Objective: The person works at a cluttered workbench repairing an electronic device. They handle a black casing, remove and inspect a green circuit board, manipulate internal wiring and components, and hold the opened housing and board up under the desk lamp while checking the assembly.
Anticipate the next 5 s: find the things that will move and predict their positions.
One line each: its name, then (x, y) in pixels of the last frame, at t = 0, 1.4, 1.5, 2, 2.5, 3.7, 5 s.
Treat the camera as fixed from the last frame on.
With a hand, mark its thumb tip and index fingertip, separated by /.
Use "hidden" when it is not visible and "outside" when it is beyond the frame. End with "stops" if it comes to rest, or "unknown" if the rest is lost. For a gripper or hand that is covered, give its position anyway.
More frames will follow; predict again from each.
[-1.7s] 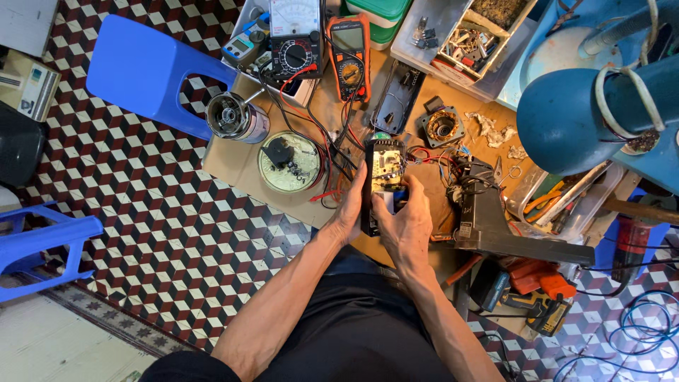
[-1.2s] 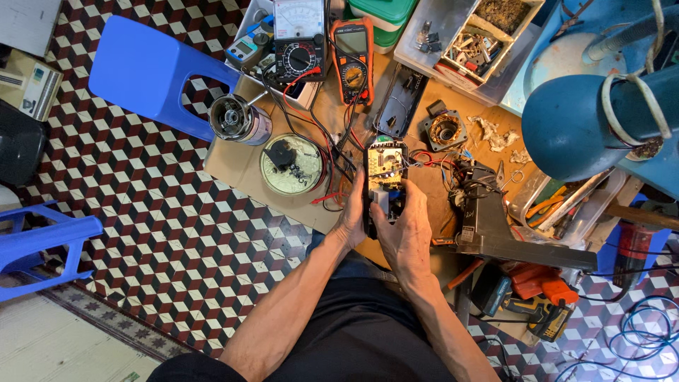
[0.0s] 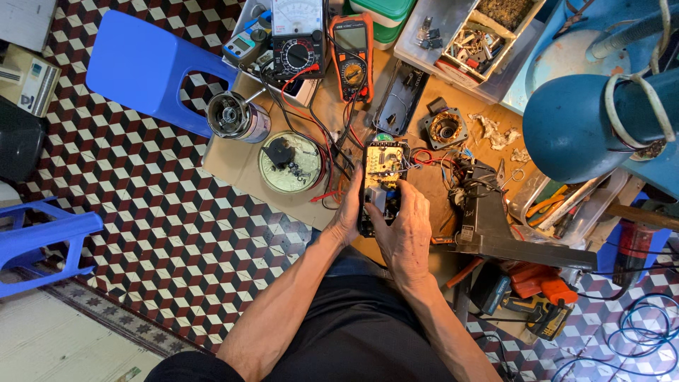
black charger housing with circuit board: (384, 185) (376, 187) (375, 185) (378, 179) (380, 168) (384, 157) (367, 145)
left hand: (357, 165)/(390, 171) (379, 185)/(390, 184) (378, 181)/(391, 184) (381, 172)/(388, 175) (383, 149)/(389, 154) (387, 158)/(393, 154) (370, 155)/(380, 137)
right hand: (369, 208)/(400, 180) (432, 201)/(434, 180) (432, 204)/(424, 190) (411, 220)/(393, 220) (407, 219)/(404, 215) (398, 233)/(393, 224) (384, 228)/(384, 218)

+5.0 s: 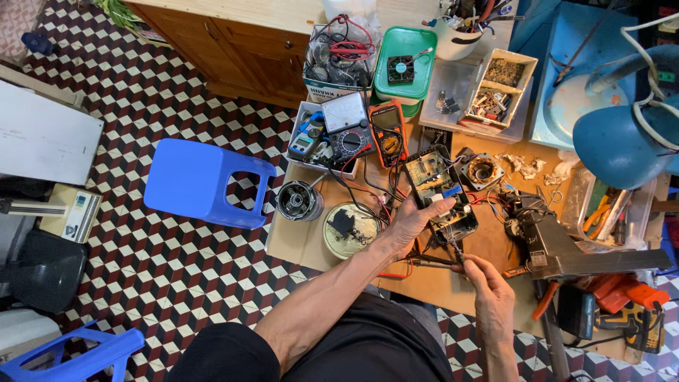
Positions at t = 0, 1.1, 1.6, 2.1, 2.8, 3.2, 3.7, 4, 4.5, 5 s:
black charger housing with circuit board: (440, 195) (445, 204) (468, 202) (487, 212) (511, 243) (526, 263) (501, 235) (512, 230) (497, 229) (444, 204)
black analog multimeter: (349, 126) (349, 126) (346, 122) (346, 115) (341, 118) (340, 135) (334, 144) stops
left hand: (449, 202)/(447, 186) (442, 195)/(445, 188) (357, 135)/(315, 122) (375, 124)/(317, 107) (358, 145)/(323, 94) (361, 155)/(334, 115) (431, 177)/(441, 169) (425, 177)/(426, 178) (446, 231)/(445, 228) (446, 198)/(449, 202)
right hand: (468, 266)/(462, 258) (460, 207)/(448, 203) (473, 208)/(467, 202) (491, 217)/(486, 209) (619, 311)/(633, 291) (527, 276)/(528, 262) (501, 238)/(497, 232) (514, 232)/(507, 226) (497, 231)/(493, 225) (442, 212)/(441, 206)

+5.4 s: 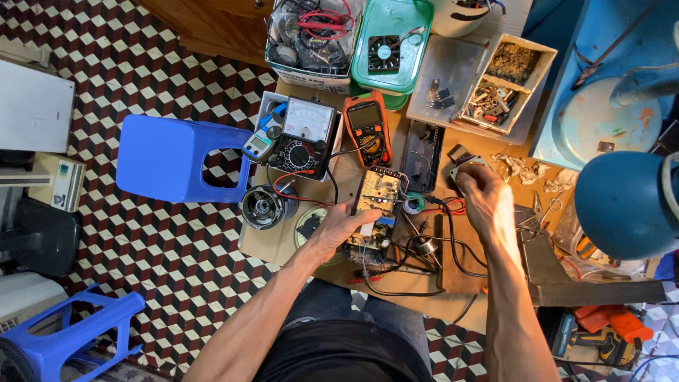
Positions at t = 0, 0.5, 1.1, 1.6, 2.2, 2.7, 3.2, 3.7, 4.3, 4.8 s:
black charger housing with circuit board: (377, 212) (368, 221) (384, 251) (392, 260) (409, 255) (408, 258) (402, 264) (392, 244) (417, 231) (419, 226)
black plastic casing cover: (421, 155) (425, 155) (473, 223) (500, 259) (518, 276) (537, 289) (541, 301) (598, 366) (487, 276) (526, 297)
left hand: (376, 214)/(382, 210) (366, 214)/(372, 210) (385, 245)/(390, 235) (392, 253)/(401, 255) (413, 246)/(417, 248) (410, 242)/(419, 245) (405, 249)/(415, 252) (390, 229)/(410, 237) (417, 218)/(435, 227) (419, 213)/(438, 222)
right hand: (464, 176)/(462, 172) (434, 173)/(444, 166) (481, 249)/(478, 238) (503, 287)/(508, 269) (514, 306)/(520, 287) (524, 320)/(530, 305) (528, 329)/(537, 313) outside/(585, 368) (501, 315)/(506, 274) (559, 346)/(532, 295)

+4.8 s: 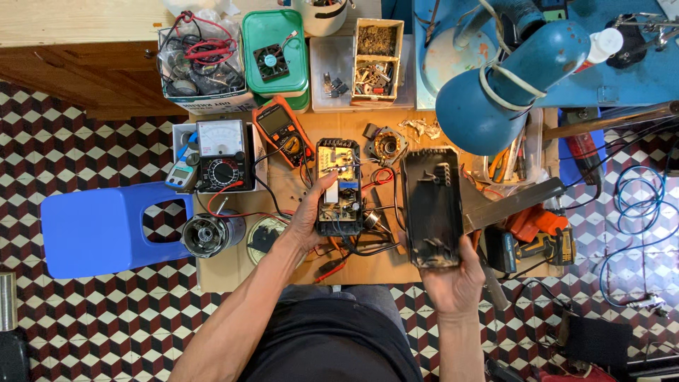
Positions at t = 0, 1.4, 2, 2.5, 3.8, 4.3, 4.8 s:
black charger housing with circuit board: (338, 187) (321, 203) (317, 209) stops
black plastic casing cover: (433, 207) (447, 195) (437, 202) (440, 208) (424, 206) (417, 211) (419, 209)
left hand: (332, 173)/(354, 179) (315, 193)/(334, 196) (312, 199)/(330, 202) (316, 201)/(333, 204) (313, 197)/(333, 200) (315, 202)/(333, 202) (320, 201)/(330, 199)
right hand: (467, 233)/(439, 205) (473, 189)/(438, 178) (465, 200)/(434, 186) (469, 207)/(431, 190) (449, 205)/(420, 193) (442, 209)/(413, 196) (443, 205)/(408, 193)

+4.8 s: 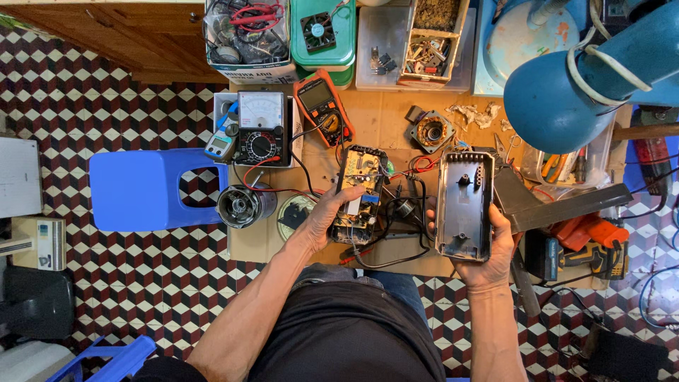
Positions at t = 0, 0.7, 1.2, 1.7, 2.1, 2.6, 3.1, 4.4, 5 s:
black charger housing with circuit board: (358, 195) (363, 197) (362, 209) (352, 214) (348, 213) (361, 217) (350, 209) (365, 200) (423, 196)
black plastic casing cover: (465, 206) (485, 205) (450, 167) (392, 117) (399, 121) (415, 129) (432, 170) (451, 208) (505, 237)
left hand: (360, 187)/(368, 185) (365, 190)/(374, 193) (362, 203)/(371, 201) (353, 213)/(362, 206) (348, 212)/(361, 206) (361, 215)/(370, 210) (354, 207)/(361, 206) (364, 189)/(376, 201) (423, 186)/(438, 196)
right hand: (494, 204)/(454, 187) (519, 208)/(476, 183) (478, 164)/(441, 157) (387, 134)/(404, 114) (391, 146)/(421, 108) (403, 159)/(437, 118) (443, 167)/(427, 169) (453, 203)/(449, 197) (544, 246)/(503, 212)

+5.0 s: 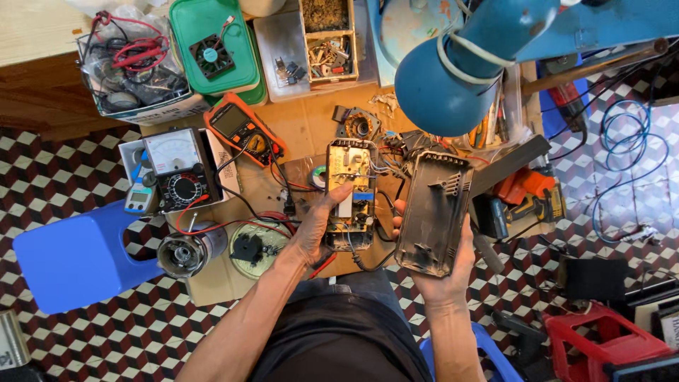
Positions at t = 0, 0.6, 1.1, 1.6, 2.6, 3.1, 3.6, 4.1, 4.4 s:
black charger housing with circuit board: (350, 194) (338, 218) (336, 224) (339, 225) (333, 222) (287, 212) (278, 213) (292, 206) (303, 203)
black plastic casing cover: (434, 213) (424, 230) (424, 235) (423, 235) (420, 232) (428, 207) (390, 167) (374, 181) (374, 181)
left hand: (345, 185)/(367, 190) (334, 209)/(358, 210) (331, 214)/(357, 217) (335, 215)/(361, 216) (327, 209)/(354, 214) (278, 200)/(305, 198) (266, 201)/(295, 198) (282, 191)/(307, 191) (291, 182)/(315, 184)
right hand: (469, 214)/(426, 191) (459, 232)/(422, 206) (458, 237)/(423, 210) (457, 234)/(419, 209) (454, 234)/(426, 210) (451, 202)/(432, 195) (404, 160)/(396, 161) (321, 271)/(320, 252) (327, 266)/(325, 255)

